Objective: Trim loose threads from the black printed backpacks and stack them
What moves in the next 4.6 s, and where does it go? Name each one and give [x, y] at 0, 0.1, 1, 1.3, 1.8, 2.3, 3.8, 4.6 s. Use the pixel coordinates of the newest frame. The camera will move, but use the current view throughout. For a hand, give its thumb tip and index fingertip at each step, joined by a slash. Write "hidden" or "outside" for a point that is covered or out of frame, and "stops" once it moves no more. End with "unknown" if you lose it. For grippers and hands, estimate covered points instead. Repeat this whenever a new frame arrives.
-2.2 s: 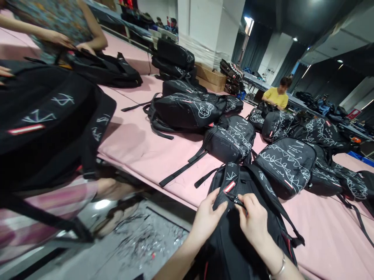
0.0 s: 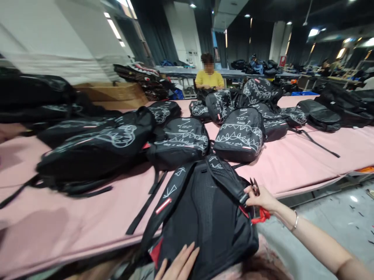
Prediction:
black printed backpack: [205, 218] [193, 227] [184, 228] [187, 224] [187, 224] stops
thread snips with red ribbon: [256, 191] [242, 205] [231, 220] [242, 209] [229, 217] stops
right hand: [245, 204]/[246, 194] [228, 225]/[231, 210] [226, 227]/[224, 220] [239, 211]/[237, 211] [233, 217]/[234, 215] [231, 215]/[232, 214] [231, 216]/[230, 215] [229, 216]/[228, 215]

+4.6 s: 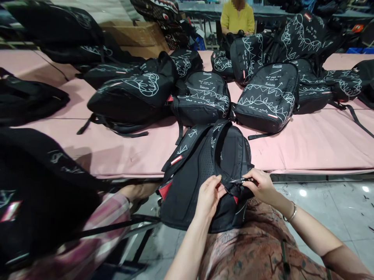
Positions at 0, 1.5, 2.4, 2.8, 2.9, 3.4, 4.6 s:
black printed backpack: [206, 177] [204, 175] [203, 183] [200, 187] [201, 187] [200, 185] [202, 182]
thread snips with red ribbon: [242, 180] [251, 181] [227, 178] [215, 195] [215, 193] stops
left hand: [224, 177]/[217, 181] [169, 202]/[188, 191] [217, 205]/[220, 207] [200, 202]/[203, 196] [201, 203]/[204, 197] [208, 204]/[213, 202] [207, 199]/[206, 194]
right hand: [244, 181]/[243, 180] [239, 182]/[248, 190] [217, 182]/[224, 186] [227, 196]/[223, 195] [225, 194]/[220, 191] [219, 193]/[217, 190] [221, 192]/[216, 188]

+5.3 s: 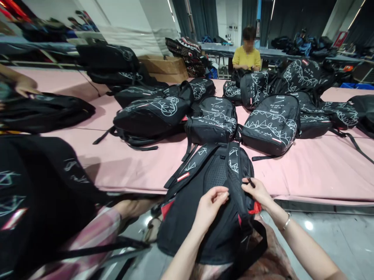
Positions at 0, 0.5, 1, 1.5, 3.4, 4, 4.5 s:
black printed backpack: [207, 202] [206, 205] [205, 204] [213, 204] [220, 171] [224, 178] [209, 170]
thread snips with red ribbon: [250, 183] [248, 180] [245, 185] [269, 190] [254, 207] [234, 171] [231, 211]
left hand: [228, 193]/[227, 191] [231, 181]/[232, 186] [233, 185]/[235, 192] [148, 222]/[141, 210] [218, 170]/[214, 151] [221, 148]/[214, 157] unknown
right hand: [242, 185]/[243, 182] [246, 182]/[243, 181] [247, 184]/[245, 185] [263, 192]/[265, 196] [247, 208]/[244, 208] [234, 181]/[234, 175] [218, 221]/[229, 192]

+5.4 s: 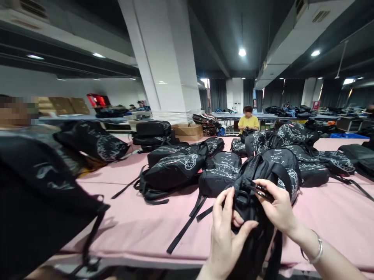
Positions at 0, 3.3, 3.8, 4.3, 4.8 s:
black printed backpack: [260, 206] [188, 151] hidden hidden hidden
black printed backpack: [292, 163] [277, 172] [271, 242] [250, 244] [267, 233]
thread snips with red ribbon: [261, 191] [295, 199] [300, 230] [308, 279] outside
right hand: [260, 196]/[253, 186] [284, 192]/[280, 187] outside [298, 252]/[294, 249] outside

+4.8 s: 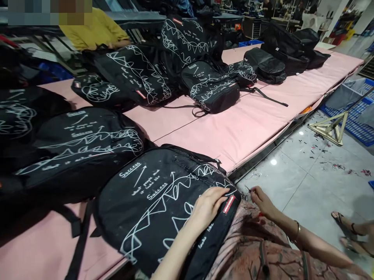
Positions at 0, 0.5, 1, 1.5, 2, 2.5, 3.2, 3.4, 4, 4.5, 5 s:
black printed backpack: [164, 210] [162, 209] [163, 208] [165, 212] [167, 212] [171, 210] [171, 210] [169, 211] [166, 213] [161, 217] [159, 221]
thread snips with red ribbon: [250, 191] [245, 202] [249, 194] [247, 197] [247, 183] [244, 189] [246, 185] [243, 186] [241, 188] [236, 198] [236, 201]
left hand: [224, 197]/[229, 194] [231, 191]/[233, 197] [222, 180]/[224, 184] [233, 215]/[222, 192] [237, 197]/[238, 195] [232, 190]/[234, 195] [221, 215]/[224, 210] [221, 214]/[225, 210] [219, 217]/[223, 215] [216, 218]/[222, 216] [215, 219]/[220, 217]
right hand: [250, 193]/[250, 196] [242, 206]/[247, 204] [245, 198]/[247, 196] [244, 188]/[246, 195] [248, 184]/[247, 184] [243, 192]/[243, 194] [245, 189]/[241, 188] [243, 190]/[240, 188] [241, 193]/[239, 191] [234, 202]/[232, 201] [235, 204]/[232, 202]

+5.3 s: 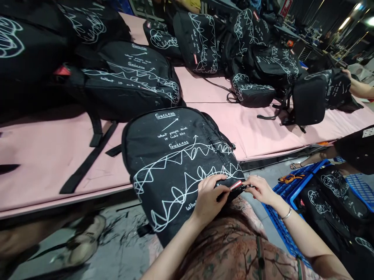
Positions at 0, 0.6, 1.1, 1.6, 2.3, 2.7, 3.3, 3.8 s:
black printed backpack: [181, 169] [176, 170] [171, 171] [173, 171] [186, 165] [188, 163] [190, 164] [187, 165]
thread snips with red ribbon: [245, 187] [244, 190] [241, 201] [251, 176] [248, 172] [248, 171] [245, 173] [243, 175]
left hand: [226, 191]/[231, 192] [228, 192]/[237, 191] [228, 190]/[232, 194] [238, 222]/[247, 212] [233, 178]/[233, 184] [234, 175]/[233, 182] [220, 177]/[218, 184] [216, 180]/[215, 188]
right hand: [246, 189]/[242, 187] [246, 192]/[244, 191] [238, 203]/[240, 202] [251, 180]/[254, 179] [249, 178]/[250, 176] [251, 175]/[251, 174] [243, 181]/[243, 179] [239, 183]/[242, 181]

